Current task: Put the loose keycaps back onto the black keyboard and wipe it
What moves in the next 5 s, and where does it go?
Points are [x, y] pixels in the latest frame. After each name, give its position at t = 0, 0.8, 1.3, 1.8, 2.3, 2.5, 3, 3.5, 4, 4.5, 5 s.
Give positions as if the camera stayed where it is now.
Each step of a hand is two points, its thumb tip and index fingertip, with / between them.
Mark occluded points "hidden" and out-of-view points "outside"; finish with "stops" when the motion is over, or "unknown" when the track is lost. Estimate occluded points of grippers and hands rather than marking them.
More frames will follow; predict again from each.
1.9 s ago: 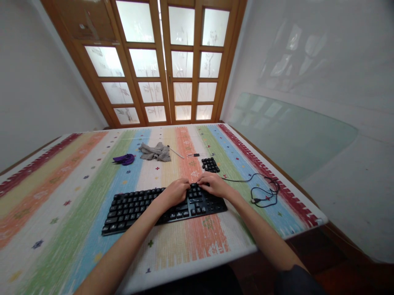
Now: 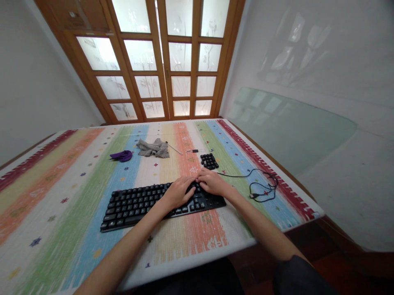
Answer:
black keycap: hidden hidden hidden [202, 162] [203, 185] [205, 193] [206, 198] [207, 200] stops
black keycap: hidden hidden hidden hidden [208, 168] [207, 167] [206, 167] [210, 173] [221, 199] [218, 200] [218, 201]
left hand: [194, 188]/[198, 181] [199, 163]/[202, 160] [200, 165]/[204, 165] [200, 165]/[203, 165] [201, 188]/[205, 186] [202, 196]/[207, 195] [206, 200]/[207, 200] stops
right hand: [200, 182]/[195, 186] [218, 168]/[214, 165] [217, 168]/[215, 169] [217, 168]/[214, 167] [212, 169]/[208, 168] [210, 169]/[207, 171] [210, 169]/[207, 171] [213, 176]/[211, 174] [223, 202]/[220, 199] [220, 204]/[217, 201] [220, 205]/[217, 202]

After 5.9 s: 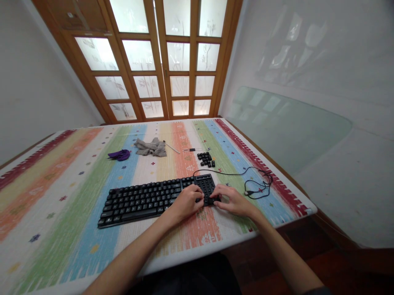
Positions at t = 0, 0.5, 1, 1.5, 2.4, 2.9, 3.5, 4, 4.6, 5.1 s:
left hand: [203, 200]/[204, 202] [202, 199]/[204, 200] [202, 199]/[202, 203] [202, 199]/[205, 203] [201, 198]/[203, 199] [203, 199]/[205, 199] [200, 196]/[202, 193] stops
right hand: [215, 203]/[211, 200] [215, 203]/[211, 200] [214, 202]/[210, 200] [214, 199]/[211, 197] [217, 201]/[213, 198] [216, 201]/[213, 199] [210, 202]/[205, 202] stops

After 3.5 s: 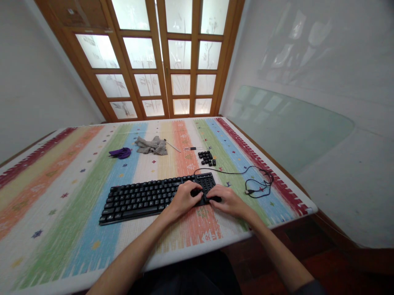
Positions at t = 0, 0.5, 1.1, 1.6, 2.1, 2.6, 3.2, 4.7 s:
right hand: [211, 201]/[206, 200] [208, 203]/[204, 203] [210, 201]/[206, 200] [210, 201]/[206, 201] [212, 201]/[208, 201] [210, 201]/[206, 202] [209, 200]/[205, 200] [205, 164]/[201, 164]

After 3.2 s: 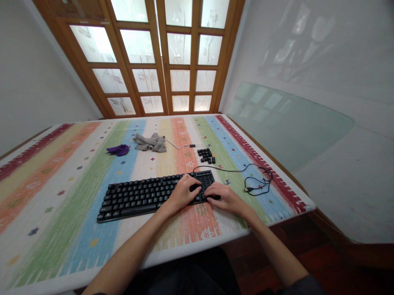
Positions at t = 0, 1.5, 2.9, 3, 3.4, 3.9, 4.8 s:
black keycap: hidden [203, 160] [203, 192] [202, 192] [203, 193] hidden hidden
right hand: [208, 198]/[204, 198] [204, 162]/[201, 161] [204, 194]/[204, 199] [204, 194]/[203, 200] [202, 196]/[203, 199] [212, 184]/[210, 188] [213, 162]/[211, 160]

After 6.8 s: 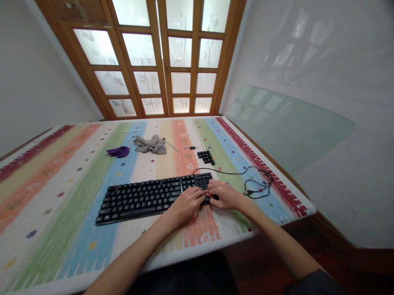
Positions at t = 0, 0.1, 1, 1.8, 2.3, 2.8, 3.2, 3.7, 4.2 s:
black keycap: hidden hidden [214, 168] [215, 193] [215, 194] hidden hidden hidden hidden
black keycap: hidden hidden hidden hidden hidden hidden [209, 161] [213, 176] [212, 195]
right hand: [211, 197]/[209, 203] [211, 195]/[208, 199] [214, 172]/[212, 169] [214, 199]/[213, 193] [214, 199]/[213, 195] [211, 176]/[211, 175] [209, 163]/[208, 161] [213, 180]/[213, 178] [215, 200]/[213, 198]

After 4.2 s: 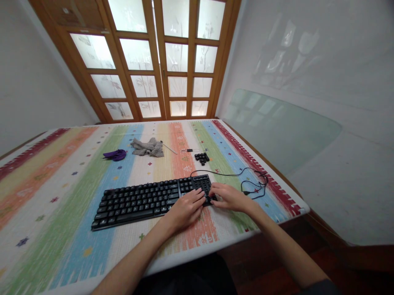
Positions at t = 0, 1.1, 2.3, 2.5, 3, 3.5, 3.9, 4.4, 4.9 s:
black keycap: hidden [206, 161] [209, 192] [209, 193] [209, 193] hidden hidden hidden hidden
black keycap: hidden hidden hidden hidden hidden [203, 163] [204, 170] [203, 192] [203, 190]
right hand: [213, 201]/[210, 200] [208, 164]/[206, 162] [212, 195]/[211, 197] [211, 195]/[213, 198] [212, 196]/[211, 199] [205, 165]/[202, 164] [204, 173]/[203, 170] [205, 194]/[207, 194] [206, 191]/[204, 192]

